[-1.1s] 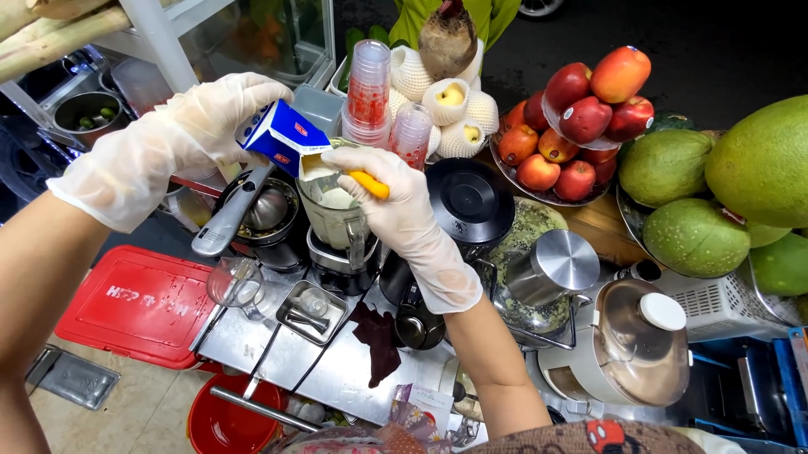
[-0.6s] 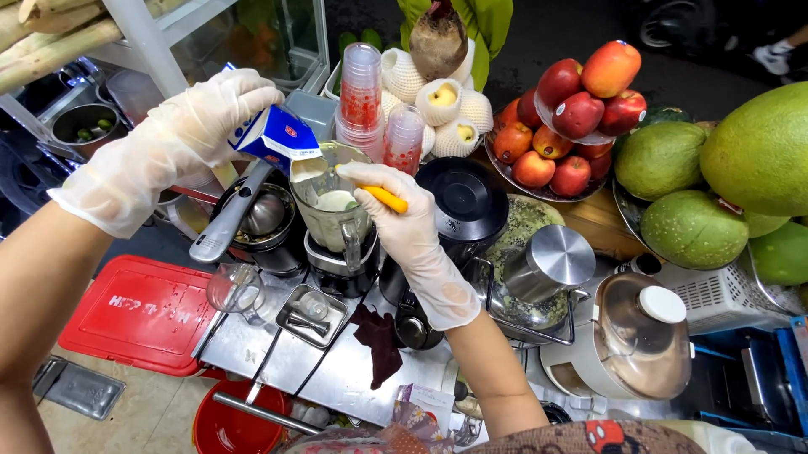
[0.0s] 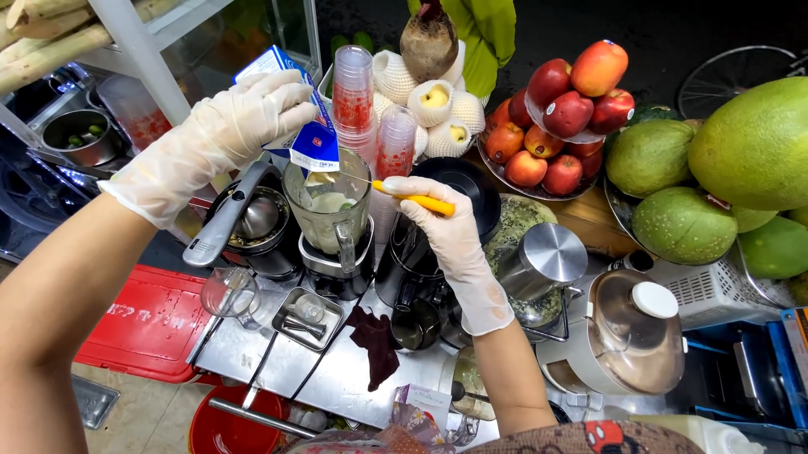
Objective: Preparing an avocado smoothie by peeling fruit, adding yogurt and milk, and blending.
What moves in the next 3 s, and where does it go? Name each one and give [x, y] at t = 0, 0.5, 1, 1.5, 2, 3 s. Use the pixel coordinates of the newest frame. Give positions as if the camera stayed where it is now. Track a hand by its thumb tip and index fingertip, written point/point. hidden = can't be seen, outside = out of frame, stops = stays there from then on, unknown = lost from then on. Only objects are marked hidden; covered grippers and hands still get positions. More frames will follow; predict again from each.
blue and white carton: [298, 113] [299, 102] [299, 291] [377, 364] [363, 366] [358, 367]
knife with yellow-orange handle: [394, 192] [400, 214] [394, 170] [402, 176] [380, 204] [430, 409]
dark maroon cloth: [374, 343] [374, 343] [374, 343] [374, 343] [374, 343] [390, 332]
left hand: [287, 130]/[310, 111] [285, 117]/[303, 96] [282, 331]/[256, 262] [364, 391]/[349, 348] [322, 405]/[316, 354] [374, 325]/[398, 319]
right hand: [400, 206]/[394, 187] [394, 224]/[384, 209] [388, 190]/[380, 185] [411, 156]/[421, 163] [368, 210]/[362, 190] [455, 451]/[455, 428]

